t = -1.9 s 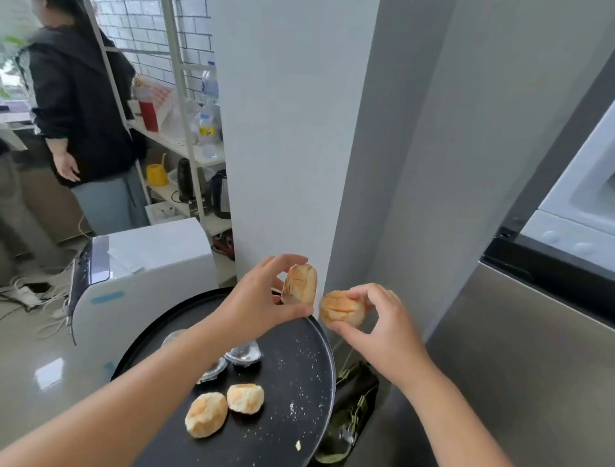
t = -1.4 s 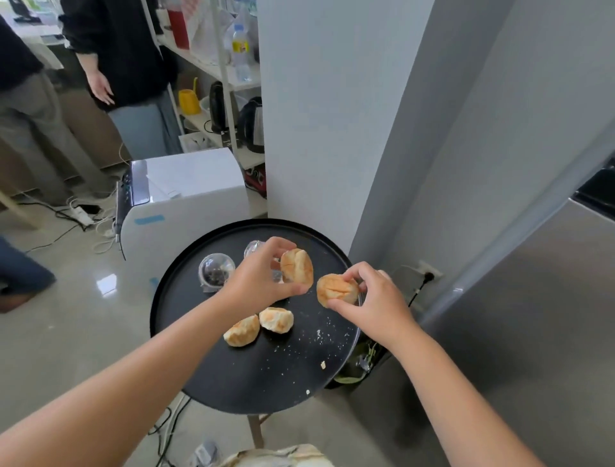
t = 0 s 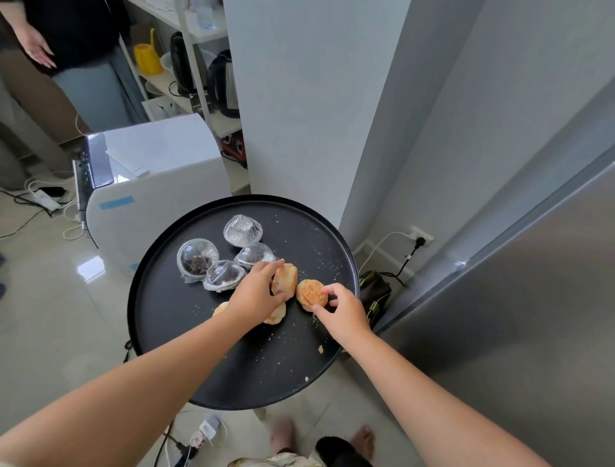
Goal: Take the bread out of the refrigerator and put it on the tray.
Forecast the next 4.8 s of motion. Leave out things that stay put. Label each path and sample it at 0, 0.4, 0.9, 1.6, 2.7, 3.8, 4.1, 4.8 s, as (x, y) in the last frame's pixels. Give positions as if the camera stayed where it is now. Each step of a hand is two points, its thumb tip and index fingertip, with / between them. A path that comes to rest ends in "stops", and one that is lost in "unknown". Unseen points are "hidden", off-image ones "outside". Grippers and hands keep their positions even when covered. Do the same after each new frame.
bread roll: (285, 280) (307, 264) stops
left hand: (287, 296)/(283, 258) (310, 293)/(308, 256) (433, 250)/(443, 186) unknown
right hand: (313, 305)/(319, 292) (330, 306)/(341, 272) (446, 256)/(465, 198) unknown

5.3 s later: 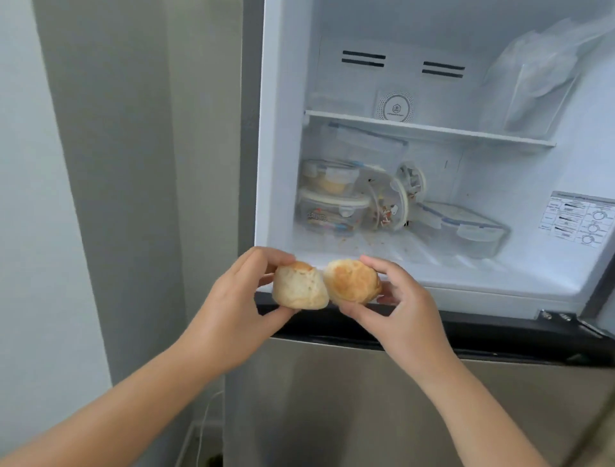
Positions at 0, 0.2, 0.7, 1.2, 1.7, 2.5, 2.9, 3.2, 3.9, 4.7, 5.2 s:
bread roll: (300, 286) (247, 338) outside outside outside outside outside outside outside outside outside
bread roll: (352, 281) (301, 323) (138, 461) outside outside outside outside outside outside outside outside
left hand: (298, 305)/(298, 263) (254, 358)/(248, 310) outside/(97, 444) outside outside outside outside outside outside outside outside
right hand: (338, 310)/(356, 259) (296, 354)/(311, 296) outside/(169, 410) outside outside outside outside outside outside outside outside

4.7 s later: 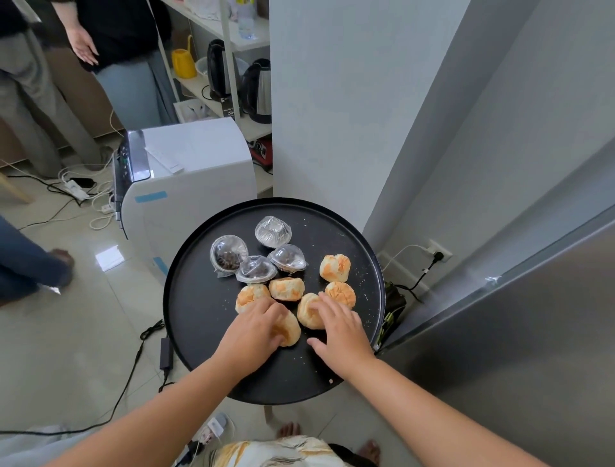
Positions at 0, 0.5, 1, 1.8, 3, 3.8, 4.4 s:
bread roll: (252, 298) (252, 298) (252, 298) (252, 298) (278, 305) (333, 291) hidden
bread roll: (286, 288) (286, 288) (286, 288) hidden (316, 300) (359, 302) (366, 306)
bread roll: (285, 328) (304, 341) (330, 301) (327, 270) (326, 266) (326, 266) hidden
bread roll: (311, 311) (339, 327) (364, 302) (359, 275) stops
left hand: (283, 339)/(286, 314) (304, 348)/(298, 326) (327, 309)/(325, 287) (322, 274)/(325, 260) (272, 323)/(274, 297) (323, 309)/(326, 284) (365, 294)/(368, 253)
right hand: (308, 336)/(309, 305) (333, 342)/(332, 304) (355, 315)/(367, 280) (351, 297)/(359, 281) (312, 309)/(317, 288) (354, 310)/(365, 286) (381, 300)/(395, 266)

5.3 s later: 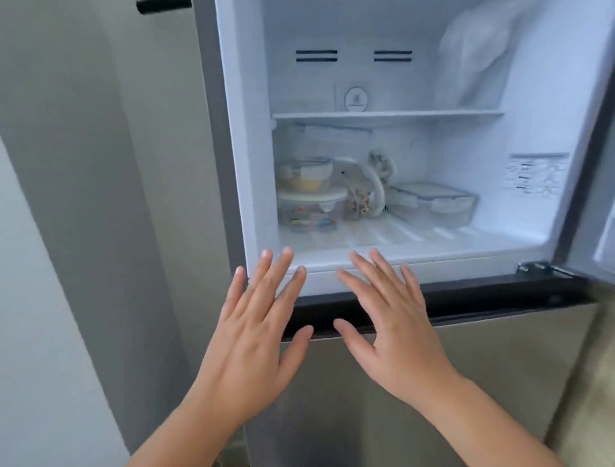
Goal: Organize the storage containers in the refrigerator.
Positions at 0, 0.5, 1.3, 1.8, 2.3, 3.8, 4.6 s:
clear rectangular container with blue-rimmed lid and brown packet: (431, 205) (431, 205) (431, 198) (437, 199) (433, 206) (404, 216) (430, 207)
small round cartoon-print container: (381, 166) (381, 166) (381, 166) (381, 166) (381, 166) (381, 166) (406, 190)
left hand: (307, 327)/(300, 272) (375, 224)/(367, 177) (420, 209)/(421, 183) (433, 216)/(417, 194) (434, 215)/(427, 198) (364, 197)/(354, 201) (395, 186)/(410, 167)
right hand: (333, 322)/(332, 275) (386, 221)/(392, 179) (424, 210)/(427, 189) (433, 213)/(426, 192) (453, 195)/(449, 171) (446, 226)/(439, 189) (451, 235)/(463, 191)

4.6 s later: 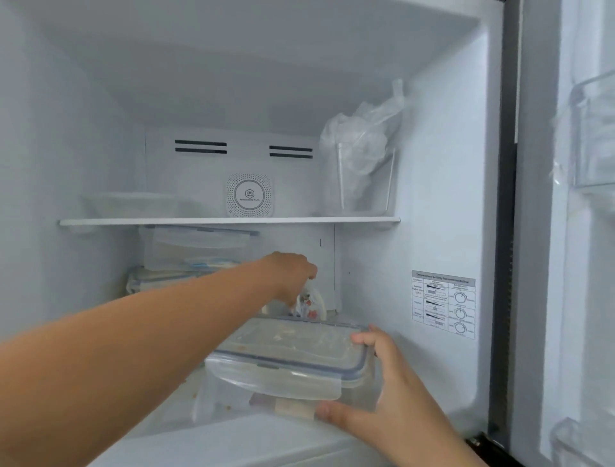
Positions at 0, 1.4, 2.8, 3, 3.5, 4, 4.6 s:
clear rectangular container with blue-rimmed lid and brown packet: (293, 366) (295, 374) (288, 381) (287, 380) (324, 384) (357, 356) (331, 356)
small round cartoon-print container: (307, 303) (182, 332) (150, 399) (147, 412) (147, 412) (147, 412) (149, 396)
left hand: (292, 298)/(313, 272) (187, 344)/(172, 300) (175, 401)/(190, 338) (214, 395)/(208, 333) (270, 387)/(259, 307) (248, 374)/(250, 304) (204, 373)/(207, 315)
right hand: (318, 430)/(349, 331) (327, 423)/(351, 342) (323, 421)/(346, 341) (322, 423)/(348, 346) (348, 434)/(382, 356) (343, 384)/(392, 350) (347, 360)/(348, 332)

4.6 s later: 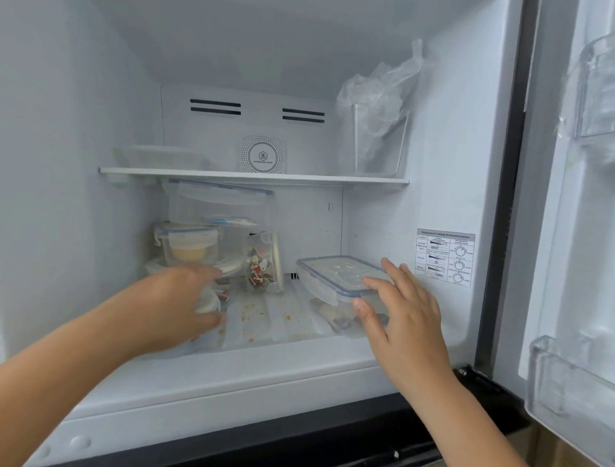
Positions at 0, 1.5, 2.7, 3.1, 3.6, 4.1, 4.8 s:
clear rectangular container with blue-rimmed lid and brown packet: (346, 292) (344, 277) (332, 274) stops
small round cartoon-print container: (192, 318) (175, 294) stops
clear rectangular container with blue-rimmed lid and blue packets: (218, 204) (218, 204) (224, 203) (225, 204) (251, 206) (313, 212) (348, 245)
left hand: (232, 308)/(232, 262) (344, 283)/(330, 262) (210, 208)/(162, 188) (218, 188)/(170, 182) (234, 189)/(194, 190) (297, 192)/(255, 188) (321, 218)/(310, 226)
right hand: (359, 298)/(358, 280) (349, 297)/(365, 256) (253, 206)/(283, 184) (242, 202)/(269, 193) (276, 200)/(299, 193) (335, 205)/(366, 194) (355, 262)/(389, 221)

